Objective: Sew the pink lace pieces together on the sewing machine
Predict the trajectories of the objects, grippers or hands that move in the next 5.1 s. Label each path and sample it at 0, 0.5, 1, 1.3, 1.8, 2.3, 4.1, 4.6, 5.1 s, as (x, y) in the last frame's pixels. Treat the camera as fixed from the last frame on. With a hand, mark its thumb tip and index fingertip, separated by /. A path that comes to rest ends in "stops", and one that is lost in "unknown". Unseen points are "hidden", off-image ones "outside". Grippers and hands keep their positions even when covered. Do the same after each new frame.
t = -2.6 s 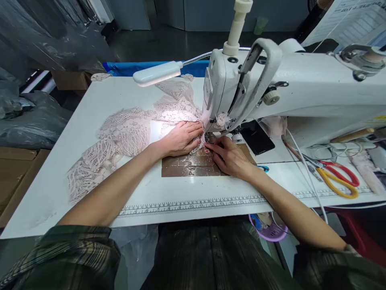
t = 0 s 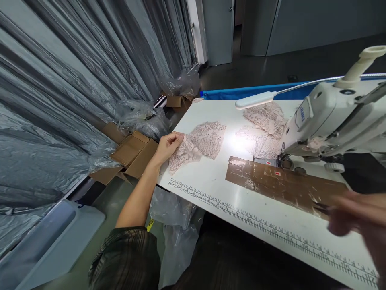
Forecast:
pink lace cup piece: (186, 151) (249, 183) (250, 183) (254, 184) (265, 187) (258, 188) (275, 188) (269, 212) (254, 201)
left hand: (185, 137)/(182, 144) (256, 162)/(252, 162) (265, 173)/(267, 174) (265, 158)/(254, 165) (251, 164)/(260, 165) (257, 166)/(244, 165) (275, 199)/(280, 189) (279, 206)/(253, 197) (182, 149)/(178, 150)

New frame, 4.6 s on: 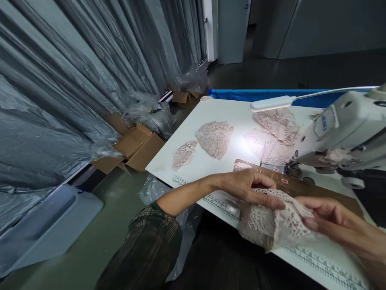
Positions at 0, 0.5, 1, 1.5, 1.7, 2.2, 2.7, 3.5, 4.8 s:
pink lace cup piece: (274, 219) (257, 206) (261, 209) (261, 212) (261, 212) (261, 212) (263, 206) (266, 200) (263, 195)
pink lace panel bunch: (185, 153) (184, 155) (238, 171) (282, 178) (272, 177) (276, 178) (233, 164) (228, 165) (228, 165)
left hand: (291, 216)/(261, 203) (188, 146)/(184, 147) (246, 160)/(234, 152) (297, 184)/(291, 182) (284, 163)/(284, 161) (272, 169)/(279, 162) (247, 153)/(238, 154) (273, 176)/(277, 169) (281, 179)/(275, 175)
right hand: (296, 219)/(280, 213) (274, 206)/(272, 211) (296, 206)/(274, 196) (297, 170)/(279, 180) (279, 178)/(278, 176) (284, 178)/(280, 174) (296, 190)/(290, 189) (286, 180)/(293, 190) (286, 186)/(281, 189)

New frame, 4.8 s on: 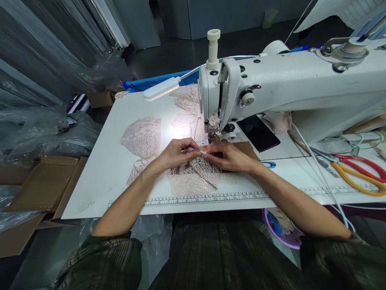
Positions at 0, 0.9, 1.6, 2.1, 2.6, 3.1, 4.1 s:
pink lace cup piece: (195, 175) (192, 173) (192, 180) stops
pink lace panel bunch: (140, 169) (140, 169) (126, 190) (123, 187) (206, 173) (222, 164) (288, 140)
left hand: (202, 155)/(199, 153) (160, 140)/(163, 134) (131, 173)/(127, 172) (129, 169)/(130, 163) (198, 153)/(201, 144) (208, 160)/(206, 144) (200, 145)/(196, 134)
right hand: (205, 159)/(206, 162) (201, 166)/(209, 164) (208, 186)/(203, 177) (208, 184)/(212, 179) (215, 168)/(208, 165) (224, 164)/(217, 160) (263, 129)/(269, 138)

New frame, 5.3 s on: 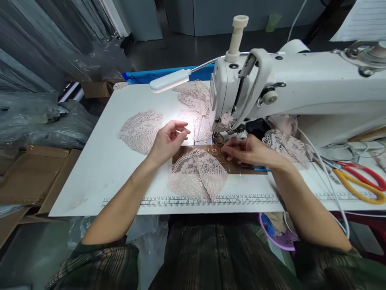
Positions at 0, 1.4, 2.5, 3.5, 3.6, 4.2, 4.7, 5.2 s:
pink lace cup piece: hidden (143, 133) (191, 166) (189, 163) (188, 162) (184, 156) (187, 163) (184, 162)
left hand: (187, 134)/(188, 128) (149, 137)/(147, 144) (192, 148)/(186, 148) (180, 147)/(180, 143) (179, 144)/(178, 140) (188, 162)/(191, 145) (187, 169)/(187, 150) (78, 121)/(73, 116)
right hand: (223, 151)/(222, 155) (204, 174)/(197, 174) (209, 158)/(204, 159) (217, 153)/(214, 146) (222, 148)/(218, 143) (217, 151)/(212, 148) (221, 156)/(217, 161) (226, 149)/(220, 152)

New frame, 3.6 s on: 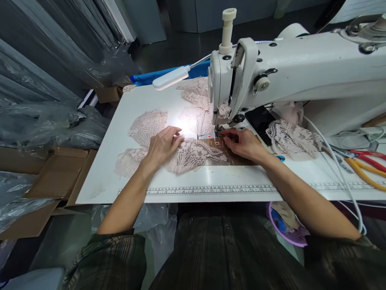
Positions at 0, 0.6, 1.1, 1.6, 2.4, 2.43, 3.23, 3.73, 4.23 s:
pink lace cup piece: (193, 156) (189, 150) (191, 156) (189, 155) (196, 164) (195, 163) (194, 160) (126, 168) (121, 167)
left hand: (183, 139)/(182, 134) (191, 155)/(194, 139) (190, 160)/(190, 143) (94, 119)/(90, 115) (127, 162)/(127, 161) (129, 162)/(129, 162) (193, 152)/(188, 153) (118, 151)/(117, 147) (200, 136)/(197, 130)
right hand: (225, 141)/(221, 136) (219, 143)/(215, 141) (223, 148)/(219, 153) (228, 141)/(223, 144) (209, 157)/(204, 150) (208, 159)/(203, 150) (210, 146)/(206, 144) (214, 147)/(207, 147) (213, 149)/(207, 150)

